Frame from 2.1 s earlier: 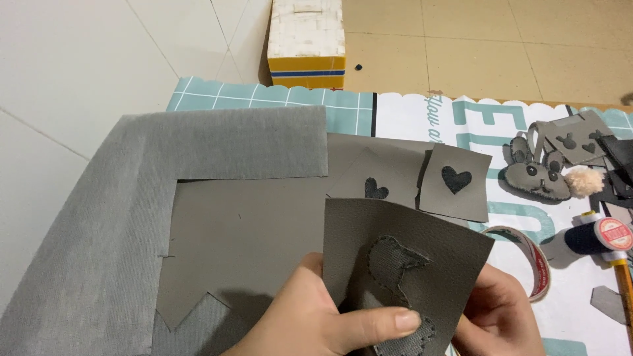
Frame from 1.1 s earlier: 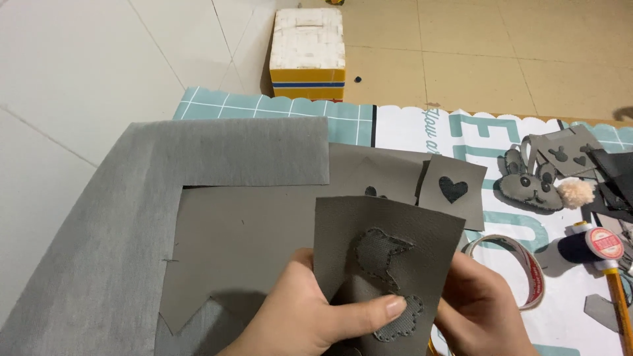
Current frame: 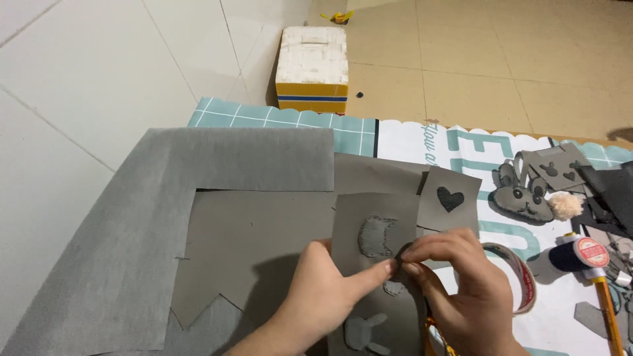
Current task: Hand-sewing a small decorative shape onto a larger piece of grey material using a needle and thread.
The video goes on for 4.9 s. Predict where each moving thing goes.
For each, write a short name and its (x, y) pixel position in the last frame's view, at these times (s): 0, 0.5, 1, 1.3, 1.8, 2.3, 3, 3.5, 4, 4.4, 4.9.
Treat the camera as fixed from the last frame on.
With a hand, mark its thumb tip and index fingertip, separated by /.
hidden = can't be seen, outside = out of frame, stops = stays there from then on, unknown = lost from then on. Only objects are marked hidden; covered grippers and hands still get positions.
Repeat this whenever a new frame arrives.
grey leather panel with stitched shapes: (377, 271) (379, 269) (376, 270) (373, 271) (379, 278) (382, 281) (427, 300) (417, 291) (388, 293) (390, 296) (393, 298)
sewing needle with dark thread: (399, 259) (542, 244) (577, 261) (446, 288) (419, 283) (417, 283) hidden hidden (460, 272) hidden hidden
left hand: (392, 263)/(358, 258) (391, 260)/(383, 267) (393, 256)/(383, 240) (387, 258)/(380, 244) (392, 266)/(383, 266) (395, 271)/(383, 284) (399, 342)/(415, 283) (389, 346)/(409, 269) (388, 273)/(399, 265) (410, 294)/(403, 276) (411, 296)/(405, 284)
right hand: (409, 261)/(409, 263) (616, 242)/(596, 229) (600, 286)/(592, 258) (471, 281)/(465, 274) (430, 294)/(432, 299) (429, 292)/(433, 299) (451, 300)/(436, 283) (460, 301)/(459, 259) (488, 245)/(484, 257) (423, 274)/(408, 264) (421, 263)/(416, 267)

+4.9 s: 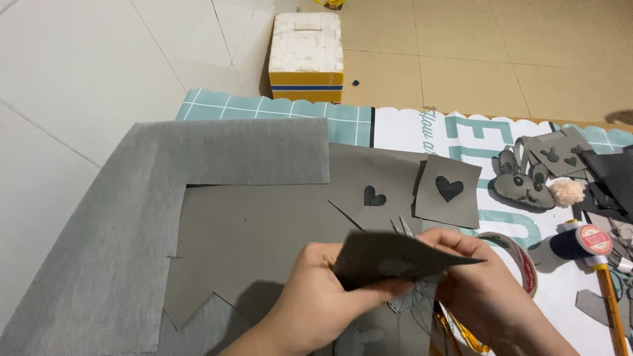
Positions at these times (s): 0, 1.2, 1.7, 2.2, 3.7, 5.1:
grey leather panel with stitched shapes: (390, 290) (391, 296) (387, 292) (390, 296) (369, 260) (386, 291)
sewing needle with dark thread: hidden hidden (482, 196) (490, 192) (437, 242) (425, 301)
left hand: (408, 288)/(402, 275) (409, 285)/(405, 249) (405, 282)/(397, 244) (406, 287)/(401, 255) (378, 242)/(311, 229) (386, 295)/(402, 292)
right hand: (419, 252)/(414, 256) (455, 222)/(468, 206) (484, 196)/(496, 197) (502, 188)/(511, 196) (412, 249)/(420, 262) (455, 313)/(435, 290)

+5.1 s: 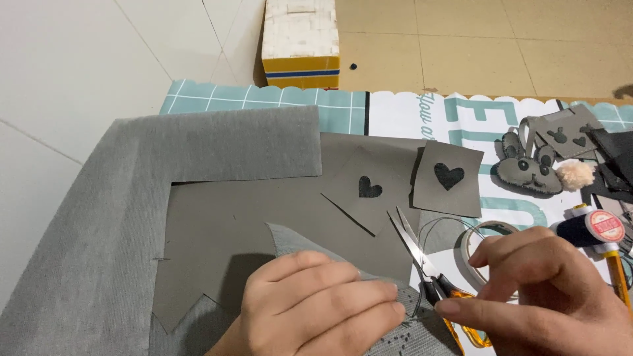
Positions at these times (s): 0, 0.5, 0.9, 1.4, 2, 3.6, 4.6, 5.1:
grey leather panel with stitched shapes: (381, 311) (383, 315) (399, 336) (376, 310) (381, 316) (360, 259) (362, 253) (370, 259)
sewing needle with dark thread: (427, 310) (424, 308) (422, 309) hidden hidden hidden (560, 233) (488, 255)
left hand: (381, 320)/(400, 309) (380, 321)/(400, 313) (381, 334)/(403, 313) (390, 303)/(385, 263) (390, 307)/(385, 249) (367, 242)/(349, 237) (374, 244)/(364, 240) (378, 248)/(362, 232)
right hand: (460, 323)/(439, 298) (459, 311)/(434, 296) (464, 325)/(428, 305) (430, 288)/(423, 302) (413, 296)/(402, 288) (433, 242)/(431, 225) outside/(610, 231) (546, 276)/(558, 263)

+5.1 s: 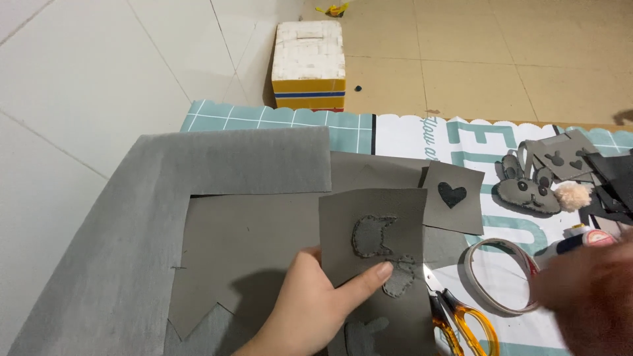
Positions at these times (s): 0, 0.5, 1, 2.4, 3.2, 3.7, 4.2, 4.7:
grey leather panel with stitched shapes: (377, 274) (381, 280) (386, 285) (379, 292) (405, 312) (398, 301) (398, 301) (398, 306)
sewing needle with dark thread: (490, 273) (424, 292) (423, 286) hidden hidden hidden hidden hidden
left hand: (385, 263)/(370, 248) (388, 271)/(383, 265) (394, 275)/(391, 266) (384, 299)/(391, 258) (414, 306)/(411, 287) (397, 284)/(372, 261) (397, 288)/(390, 263) (400, 296)/(380, 272)
right hand: (549, 298)/(560, 285) (436, 305)/(440, 310) (435, 298)/(444, 311) (446, 274)/(443, 267) (415, 284)/(407, 271) (447, 228)/(431, 220) (477, 214)/(494, 220) (487, 205)/(500, 213)

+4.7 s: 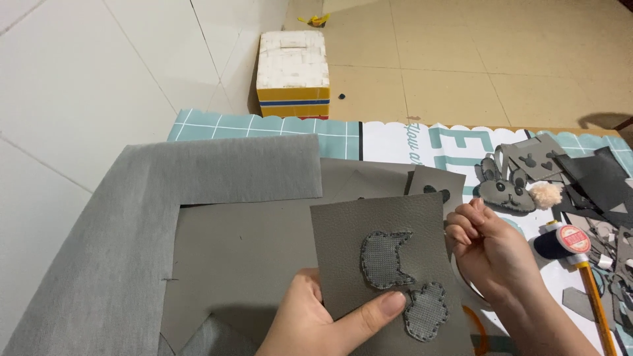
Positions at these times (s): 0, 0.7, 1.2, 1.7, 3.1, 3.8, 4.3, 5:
grey leather panel with stitched shapes: (396, 300) (372, 252) (353, 277) (372, 259) (365, 264) (370, 264) (371, 267) (369, 272)
left hand: (398, 289)/(376, 270) (376, 237)/(313, 235) (366, 261)/(362, 234) (358, 257)/(381, 264) (360, 251)/(388, 265) (376, 252)/(377, 235) (377, 254)/(381, 238) (374, 259)/(374, 240)
right hand: (470, 203)/(483, 211) (404, 235)/(412, 255) (383, 264)/(400, 277) (439, 254)/(433, 268) (418, 271)/(409, 279) (394, 280)/(385, 243) (387, 282)/(383, 248) (392, 257)/(392, 268)

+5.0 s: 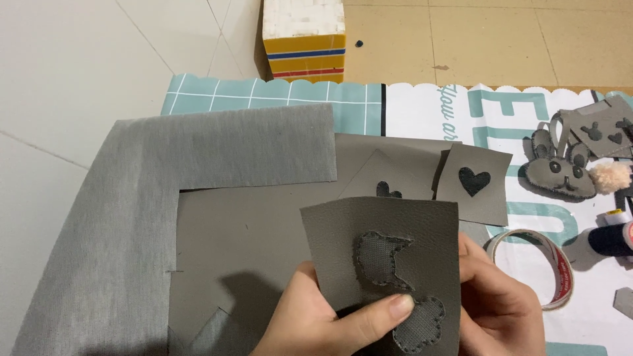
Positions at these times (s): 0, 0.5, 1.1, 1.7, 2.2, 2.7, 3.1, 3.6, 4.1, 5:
grey leather panel with stitched shapes: (394, 305) (396, 306) (416, 316) (437, 341) (448, 342) (397, 333) (404, 309) (406, 309) (396, 299) (397, 293)
left hand: (402, 295)/(400, 256) (391, 305)/(403, 270) (426, 343)/(435, 335) (424, 333)/(433, 341) (425, 338)/(436, 341) (432, 338)/(425, 319) (410, 297)/(418, 266) (411, 299)/(405, 264) (404, 289)/(405, 259) (406, 292)/(397, 236)
right hand: (424, 287)/(424, 300) (438, 279)/(434, 282) (478, 343)/(457, 336) (472, 343)/(449, 332) (477, 342)/(454, 333) (458, 318)/(453, 322) (424, 291)/(418, 249) (419, 304)/(418, 266) (417, 290)/(425, 297) (424, 296)/(421, 247)

